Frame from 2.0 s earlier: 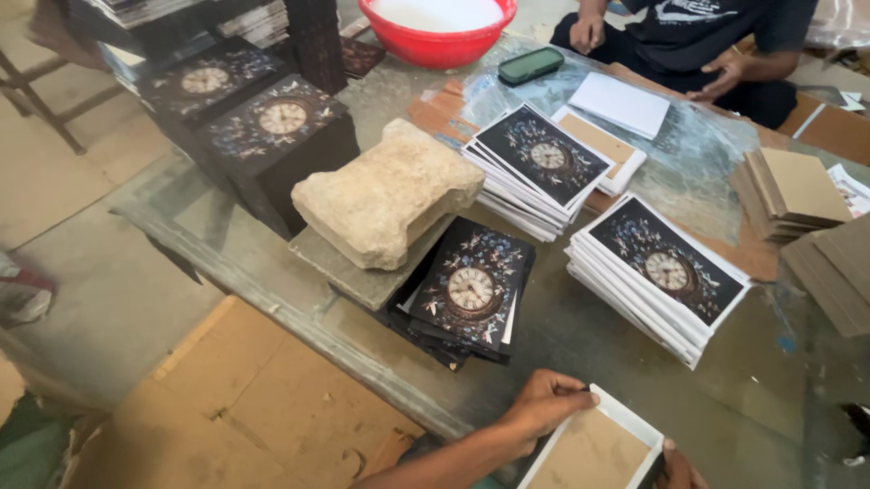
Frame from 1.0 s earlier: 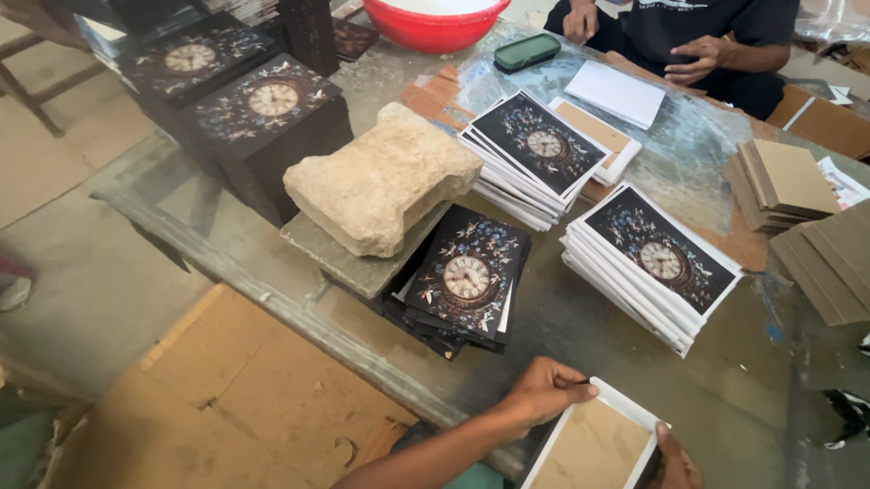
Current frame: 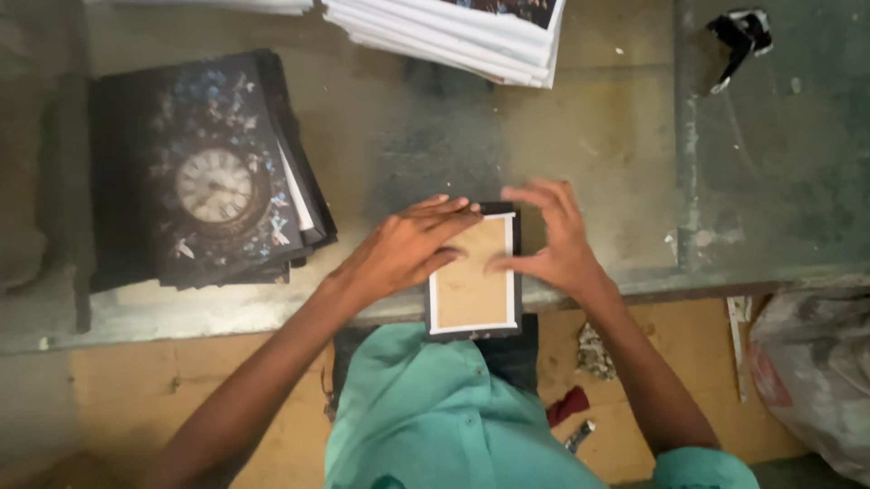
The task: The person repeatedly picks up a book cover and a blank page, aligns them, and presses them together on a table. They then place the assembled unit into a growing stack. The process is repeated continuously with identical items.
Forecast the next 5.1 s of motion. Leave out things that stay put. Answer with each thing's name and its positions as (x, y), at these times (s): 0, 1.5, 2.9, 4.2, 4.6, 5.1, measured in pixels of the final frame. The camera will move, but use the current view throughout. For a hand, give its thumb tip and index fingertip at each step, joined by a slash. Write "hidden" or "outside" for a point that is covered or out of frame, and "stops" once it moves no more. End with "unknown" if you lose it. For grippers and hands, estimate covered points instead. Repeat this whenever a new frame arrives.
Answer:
clock-print book cover with cardboard backing: (473, 272) (489, 277) (181, 168) stops
clock-print book cover with cardboard backing: hidden hidden outside outside (567, 156) (548, 314)
left hand: (462, 258)/(478, 213) (555, 174)/(538, 138) (536, 24)/outside outside (421, 86)/(436, 84) (498, 267)/(506, 239)
right hand: (490, 257)/(510, 192) (471, 321)/(559, 233) (525, 236)/(556, 212) (516, 210)/(546, 176) (613, 229)/(653, 163) (561, 295)/(555, 272)

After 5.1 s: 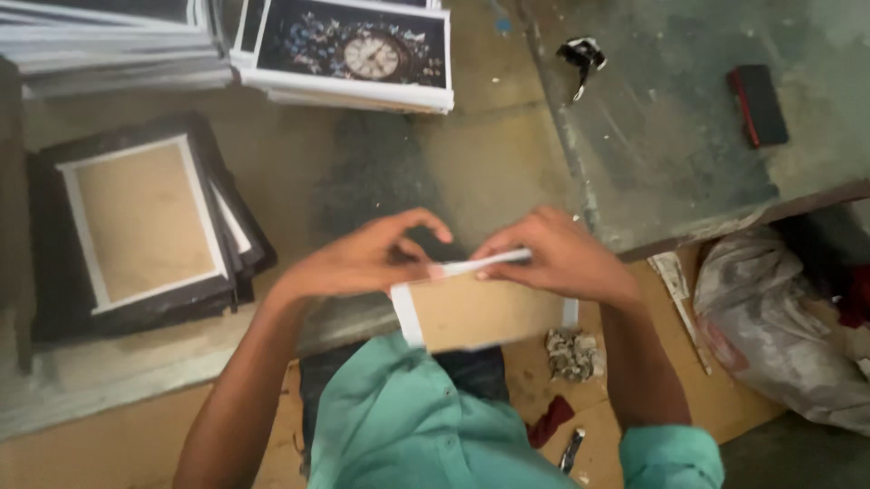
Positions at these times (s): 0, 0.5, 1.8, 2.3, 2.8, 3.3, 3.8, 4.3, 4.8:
clock-print book cover with cardboard backing: (484, 302) (449, 277) (436, 240) (456, 254) (467, 229) (468, 256) (461, 254) (447, 260) (451, 230)
left hand: (428, 266)/(434, 246) (412, 266)/(427, 229) (468, 244)/(449, 200) (413, 225)/(404, 218) (405, 231)/(415, 217) (397, 210)/(417, 221) (384, 230)/(392, 195) (408, 278)/(436, 246) (403, 230)/(408, 202)
right hand: (486, 279)/(479, 263) (475, 243)/(469, 218) (456, 249)/(482, 176) (413, 279)/(428, 213) (473, 260)/(476, 222) (481, 282)/(481, 263) (495, 242)/(495, 221) (479, 246)/(469, 209) (483, 216)/(476, 193)

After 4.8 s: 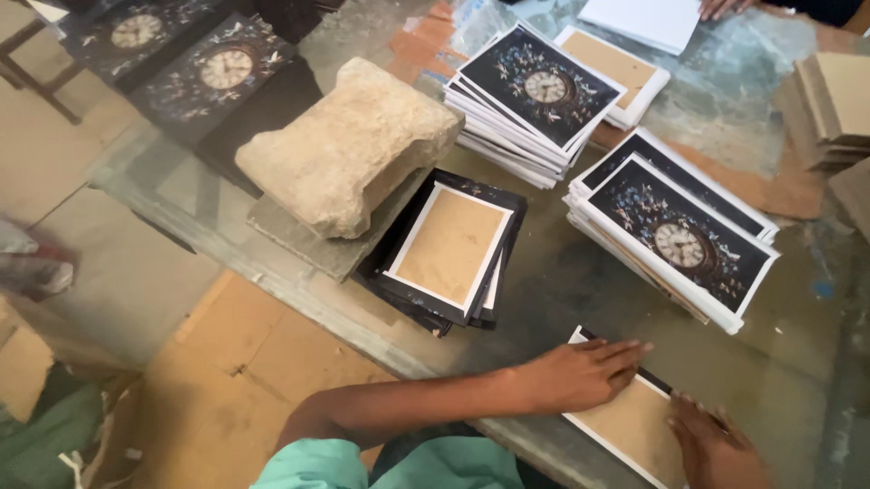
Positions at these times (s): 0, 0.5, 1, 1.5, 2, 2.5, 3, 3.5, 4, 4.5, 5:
clock-print book cover with cardboard backing: (636, 414) (641, 403) (630, 396) (667, 412) (645, 445) (610, 431) (595, 420) (589, 423) (600, 424) (596, 436) (590, 464)
left hand: (606, 384)/(628, 365) (598, 385)/(630, 378) (612, 388)/(617, 377) (613, 394)/(618, 334) (622, 422)/(618, 405) (605, 353)/(614, 372) (592, 332)/(589, 367) (599, 339)/(603, 360) (600, 351)/(607, 351) (601, 361)/(612, 352) (585, 428)/(618, 394)
right hand: (671, 425)/(678, 399) (621, 412)/(638, 377) (633, 428)/(714, 397) (624, 433)/(717, 412) (678, 450)/(709, 431) (692, 413)/(668, 405) (666, 401)/(650, 391) (673, 412)/(665, 387) (684, 406)/(677, 382) (669, 426)/(672, 391) (654, 444)/(660, 431)

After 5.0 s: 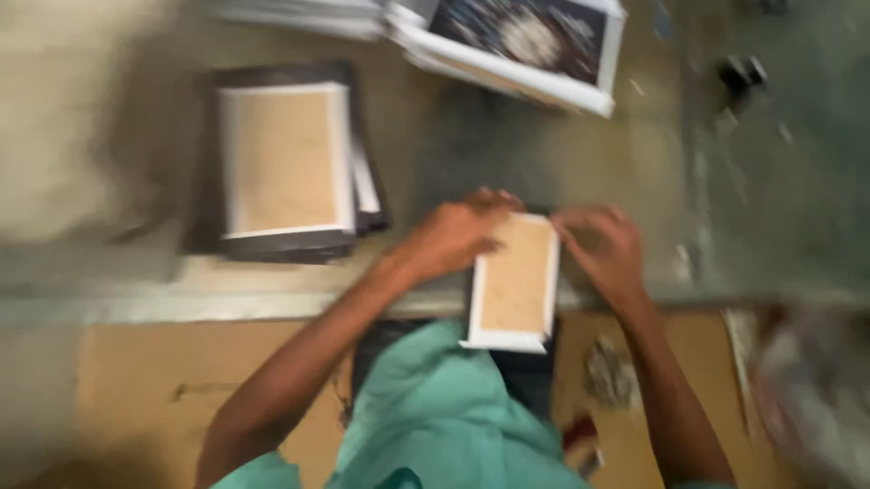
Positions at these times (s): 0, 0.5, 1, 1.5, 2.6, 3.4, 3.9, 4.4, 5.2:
clock-print book cover with cardboard backing: (513, 278) (500, 271) (492, 278) (490, 274) (511, 251) (501, 261) (487, 271) (487, 262) (485, 252)
left hand: (498, 250)/(515, 204) (497, 206)/(501, 186) (544, 178)/(602, 146) (597, 169)/(614, 143) (478, 198)/(487, 197) (476, 214)/(482, 209) (479, 258)/(490, 223) (504, 122)/(511, 96) (564, 128)/(550, 115)
right hand: (559, 232)/(560, 218) (516, 259)/(521, 202) (514, 264)/(565, 209) (505, 260)/(617, 195) (578, 193)/(553, 198) (537, 214)/(534, 191) (519, 227)/(521, 215) (496, 270)/(503, 210) (489, 278)/(592, 199)

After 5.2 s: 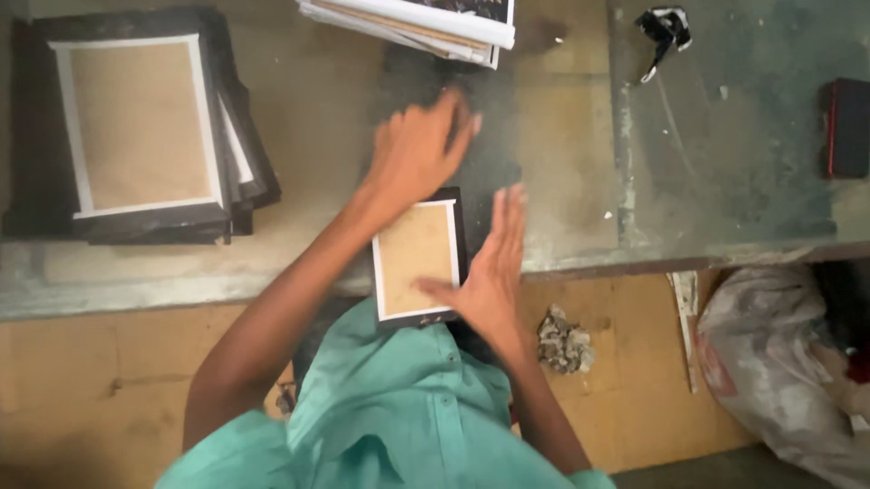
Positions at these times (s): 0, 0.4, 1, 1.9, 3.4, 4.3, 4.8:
clock-print book cover with cardboard backing: (417, 258) (249, 234) (134, 149) stops
clock-print book cover with cardboard backing: (421, 11) (421, 11) (421, 11) (401, 209) (405, 211) (246, 354) (407, 316)
clock-print book cover with cardboard backing: hidden hidden outside (416, 214) (487, 229) outside outside
left hand: (475, 129)/(464, 117) (249, 246)/(250, 204) (358, 97)/(346, 27) (459, 246)/(474, 202) (469, 234)/(455, 223) (112, 277)/(173, 239) (387, 324)/(416, 242)
right hand: (413, 285)/(506, 199) (444, 253)/(490, 225) (458, 231)/(485, 210) (528, 165)/(531, 142) (515, 236)/(512, 233) (468, 175)/(403, 158) (493, 249)/(490, 223)

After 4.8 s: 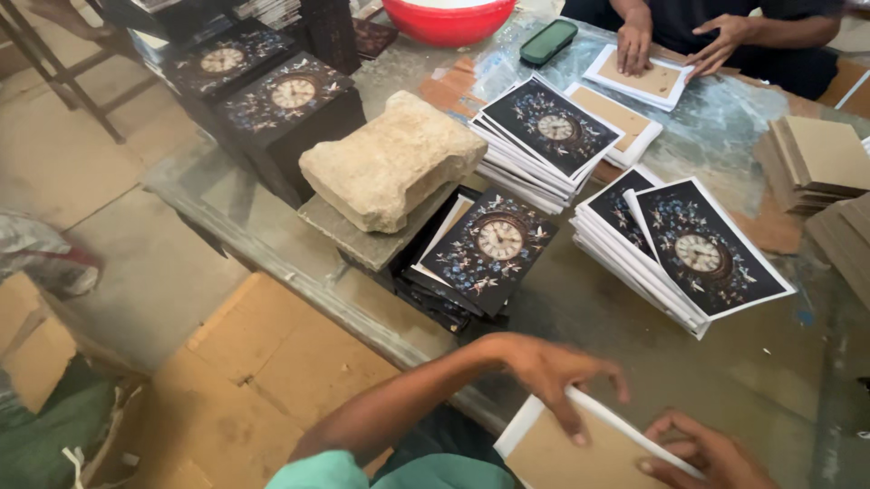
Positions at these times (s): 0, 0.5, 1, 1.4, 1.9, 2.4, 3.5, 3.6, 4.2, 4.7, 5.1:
clock-print book cover with cardboard backing: (585, 455) (609, 438) (616, 418) (620, 411) (635, 411) (627, 424) (627, 414) (627, 403) (660, 403) (657, 397) (645, 413)
left hand: (579, 444)/(621, 402) (583, 395)/(628, 383) (585, 386)/(612, 369) (569, 403)/(598, 396) (630, 441)/(631, 375) (631, 375)/(609, 364) (593, 380)/(614, 371) (597, 387)/(619, 372) (567, 368)/(590, 359) (653, 374)/(622, 367) (630, 354)/(637, 372)
right hand: (656, 469)/(660, 444) (657, 430)/(669, 405) (650, 416)/(654, 404) (595, 424)/(613, 392) (613, 440)/(689, 406) (583, 448)/(648, 409) (656, 436)/(671, 398) (662, 432)/(663, 396) (635, 438)/(707, 419) (624, 435)/(730, 392) (693, 406)/(699, 386)

